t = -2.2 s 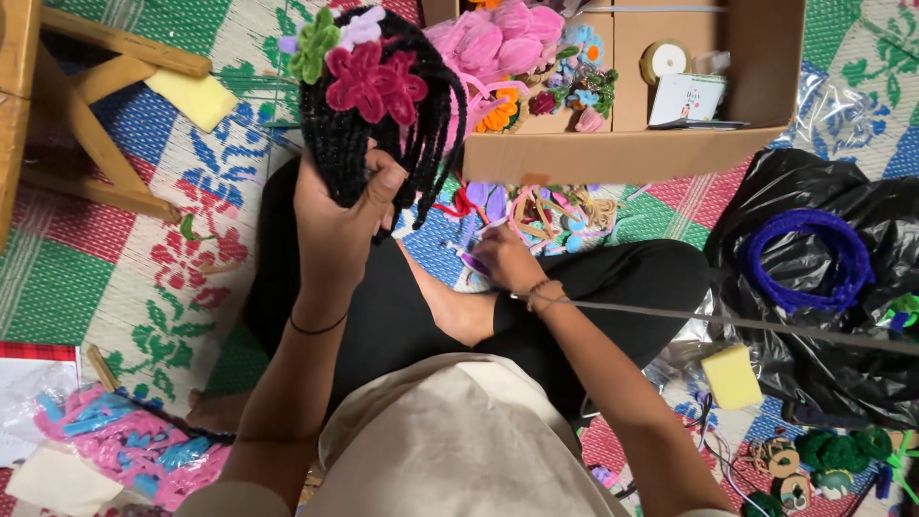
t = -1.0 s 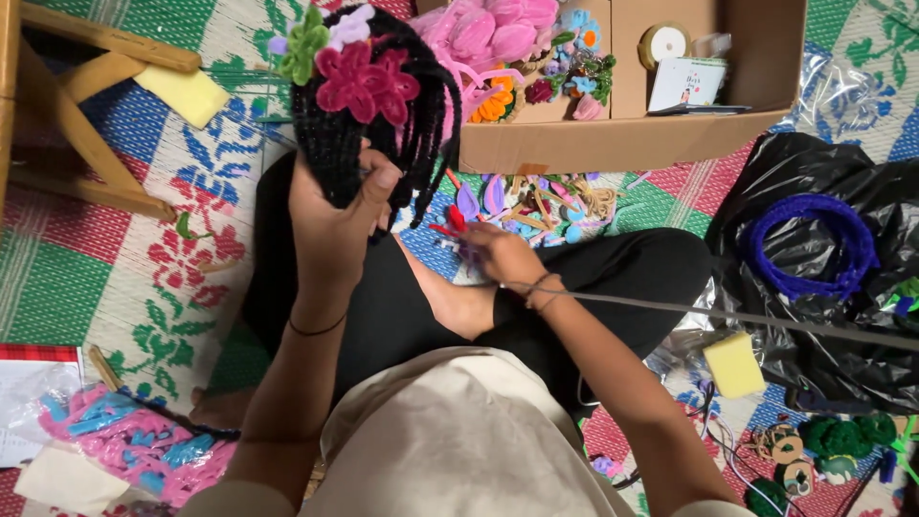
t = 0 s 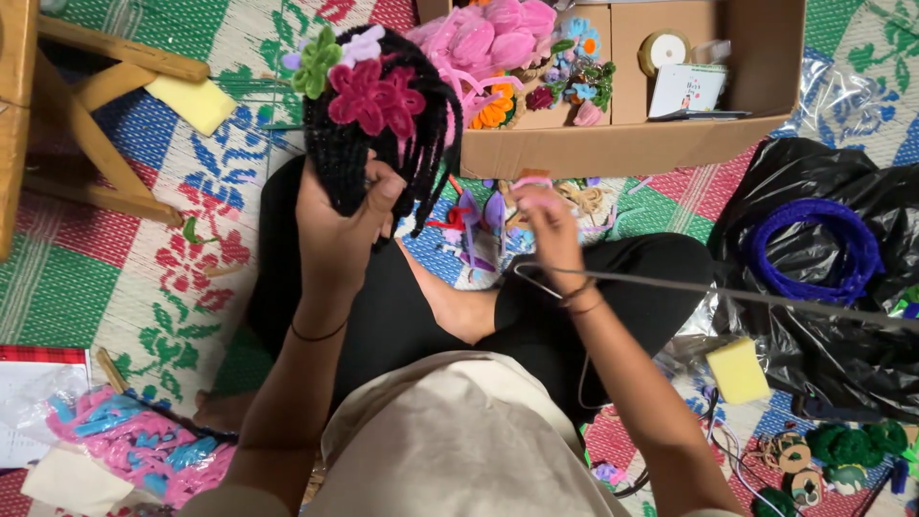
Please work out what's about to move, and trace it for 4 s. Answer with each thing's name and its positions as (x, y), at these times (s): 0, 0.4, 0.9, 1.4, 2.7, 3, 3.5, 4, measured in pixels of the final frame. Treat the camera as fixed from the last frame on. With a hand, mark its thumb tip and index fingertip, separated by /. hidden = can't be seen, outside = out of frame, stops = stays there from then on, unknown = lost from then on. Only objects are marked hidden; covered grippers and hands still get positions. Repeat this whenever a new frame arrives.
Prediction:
bundle of black headbands with flowers: (378, 122) (387, 114) (389, 110) (393, 117) (524, 190) (523, 187) (531, 184) (538, 190)
pink pipe cleaner: (531, 187) (647, 156) (735, 139) (636, 174) (497, 148) (499, 140) (512, 144) (485, 166)
left hand: (394, 178)/(365, 153) (401, 173)/(372, 141) (408, 176)/(377, 139) (407, 175)/(379, 144) (537, 252)/(505, 197) (530, 245)/(500, 190) (539, 241)/(507, 197) (545, 250)/(510, 202)
right hand: (522, 202)/(516, 202) (675, 150)/(654, 154) (723, 139)/(690, 147) (639, 165)/(627, 165) (540, 243)/(544, 247) (520, 243)/(520, 255) (529, 235)/(523, 238) (540, 236)/(534, 245)

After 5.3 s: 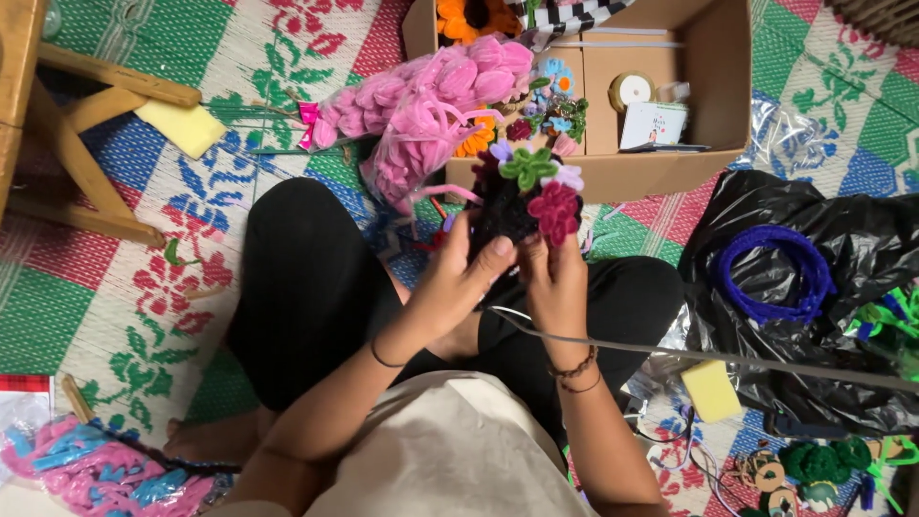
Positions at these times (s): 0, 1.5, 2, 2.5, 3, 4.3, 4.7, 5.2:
bundle of black headbands with flowers: (517, 204) (481, 237) (493, 219) (518, 255) (456, 184) (441, 173) stops
pink pipe cleaner: (452, 191) (522, 279) (529, 265) (527, 256) (525, 248) (551, 310) (572, 297) (552, 315)
left hand: (509, 243)/(497, 219) (510, 292)/(502, 246) (522, 278)/(513, 231) (518, 268)/(532, 279) (534, 256)/(526, 227) (520, 266)/(502, 230) stops
right hand: (530, 235)/(530, 235) (538, 266)/(529, 256) (537, 242)/(535, 237) (528, 279)/(535, 251) (554, 240)/(549, 227) (525, 273)/(529, 275) (540, 264)/(533, 284) (527, 282)/(535, 259)

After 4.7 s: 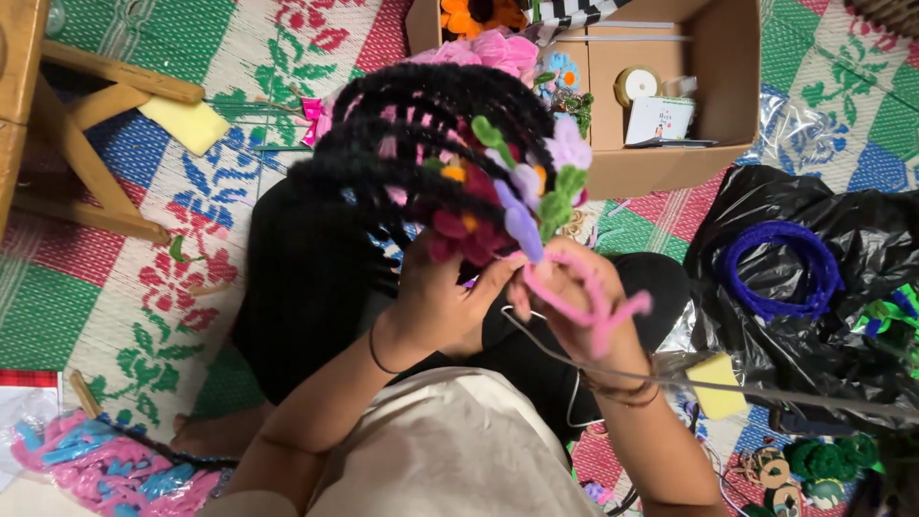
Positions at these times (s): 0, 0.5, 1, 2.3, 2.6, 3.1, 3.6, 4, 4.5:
bundle of black headbands with flowers: (438, 165) (437, 172) (446, 181) (440, 171) (429, 166) (416, 158) (426, 155) (446, 173) (462, 189)
pink pipe cleaner: (572, 294) (552, 313) (595, 257) (582, 212) (570, 216) (523, 226) (522, 244) (538, 266) (550, 303)
left hand: (519, 259)/(500, 236) (516, 263)/(499, 234) (507, 259)/(496, 263) (511, 245)/(491, 237) (504, 239)/(483, 223) (499, 231)/(471, 213) (510, 243)/(485, 211) (518, 266)/(500, 230) (516, 273)/(498, 257)
right hand: (539, 262)/(533, 282) (527, 280)/(534, 257) (540, 249)/(544, 270) (538, 241)/(541, 235) (533, 273)/(539, 237) (556, 288)/(548, 281) (589, 319)/(543, 303) (537, 266)/(538, 247) (548, 259)/(544, 275)

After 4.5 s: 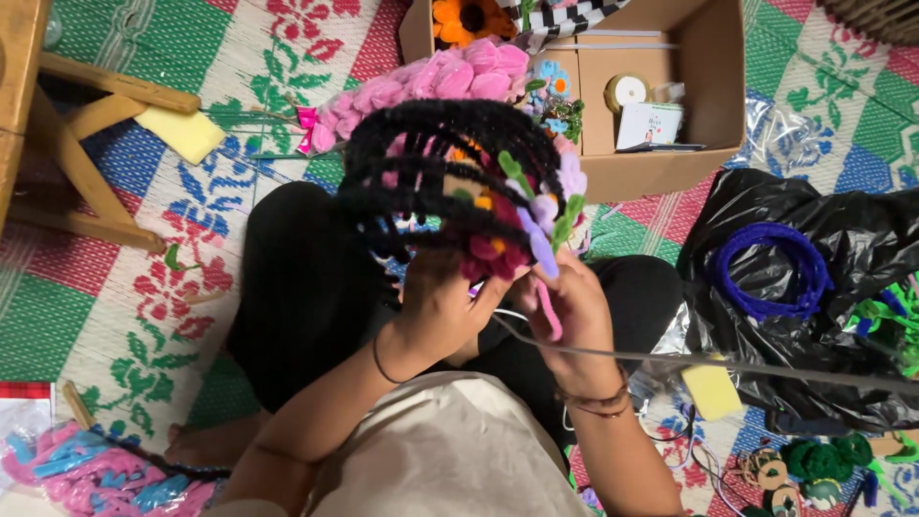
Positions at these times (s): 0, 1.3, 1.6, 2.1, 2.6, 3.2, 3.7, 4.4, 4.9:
bundle of black headbands with flowers: (457, 190) (490, 174) (524, 190) (511, 199) (529, 174) (410, 234) (343, 197) (352, 204) (353, 207)
pink pipe cleaner: (546, 302) (495, 274) (459, 292) (390, 275) (445, 200) (332, 265) (311, 245) (285, 223) (284, 222)
tan pipe cleaner: hidden hidden hidden hidden hidden hidden (526, 233) (520, 233) (517, 215)
left hand: (511, 272)/(493, 257) (480, 259)/(491, 236) (477, 262)/(499, 248) (432, 248)/(452, 238) (470, 304)/(481, 299) (499, 278)/(499, 248) (439, 215)/(433, 222) (447, 242)/(437, 234) (451, 248)/(441, 238)
right hand: (543, 257)/(540, 273) (534, 246)/(541, 237) (544, 248)/(538, 204) (536, 240)/(535, 222) (537, 225)/(569, 220) (463, 287)/(477, 259) (580, 218)/(581, 212) (537, 250)/(546, 231) (548, 218)/(549, 208)

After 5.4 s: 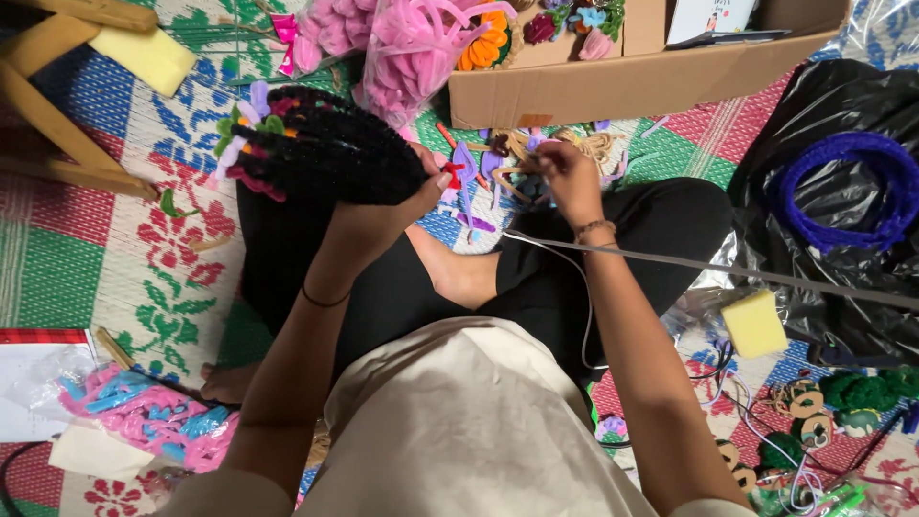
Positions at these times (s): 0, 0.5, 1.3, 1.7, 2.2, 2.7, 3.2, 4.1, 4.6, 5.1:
bundle of black headbands with flowers: (324, 149) (312, 157) (378, 183) (369, 173) (340, 158) (388, 168) (404, 171) (414, 167) (409, 168) (390, 161)
pink pipe cleaner: (241, 178) (251, 189) (266, 208) (254, 195) (234, 199) (284, 175) (293, 173) (317, 179) (330, 183) (337, 209)
tan pipe cleaner: (517, 165) (503, 138) (523, 170) (525, 178) (507, 176) (501, 130) (509, 157) (476, 258) (481, 232) (486, 203)
left hand: (445, 189)/(434, 179) (430, 198)/(423, 193) (502, 219)/(487, 206) (499, 217)/(490, 198) (465, 192)/(459, 187) (510, 211)/(492, 207) (524, 226)/(508, 206) (508, 219)/(512, 197) (511, 210)/(500, 205) (482, 160)/(485, 178)
right hand: (541, 161)/(536, 150) (486, 167)/(489, 151) (513, 190)/(519, 192) (515, 200)/(527, 195) (542, 205)/(537, 191) (538, 160)/(531, 151) (506, 198)/(490, 193) (506, 204)/(494, 207) (506, 209)/(498, 213) (478, 241)/(466, 220)

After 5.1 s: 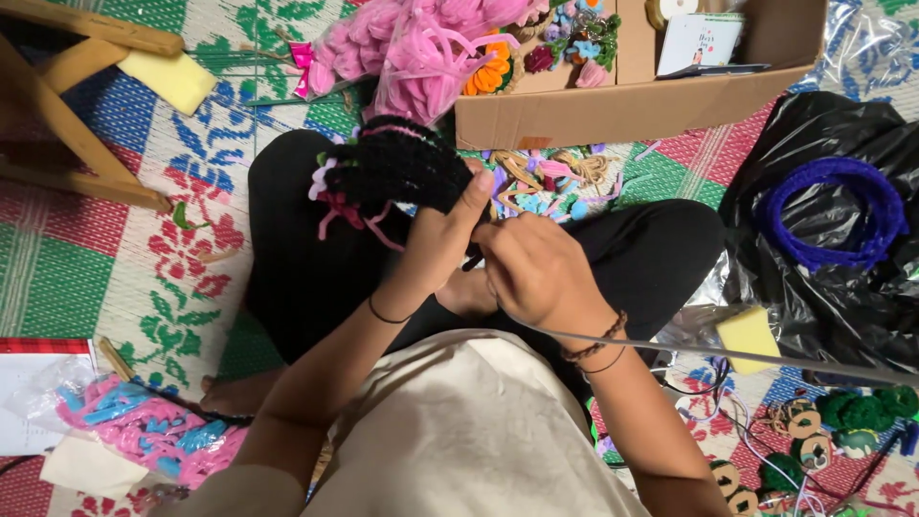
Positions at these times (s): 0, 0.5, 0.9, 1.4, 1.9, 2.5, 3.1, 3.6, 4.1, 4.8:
bundle of black headbands with flowers: (402, 175) (390, 181) (396, 193) (407, 206) (407, 228) (418, 193) (426, 200) (425, 224) (424, 206) (424, 232)
pink pipe cleaner: (352, 220) (347, 235) (346, 241) hidden hidden (351, 232) (353, 233) (289, 197) (323, 229) (284, 223)
tan pipe cleaner: (491, 215) (462, 258) (471, 272) (517, 222) (515, 229) (527, 222) (534, 249) stops
left hand: (488, 175)/(491, 191) (468, 179)/(477, 169) (476, 180)/(487, 206) (531, 230)/(507, 217) (510, 250)/(510, 225) (506, 253)/(496, 211) (534, 275)/(526, 219) (522, 267)/(528, 236) (514, 267)/(519, 231) (498, 281)/(518, 266)
right hand: (484, 250)/(473, 231) (459, 249)/(462, 223) (468, 271)/(474, 240) (522, 228)/(512, 240) (533, 219)/(520, 239) (547, 240)/(554, 178) (539, 244)/(540, 234) (532, 233)/(531, 237) (537, 241)/(539, 225) (530, 244)/(526, 263)

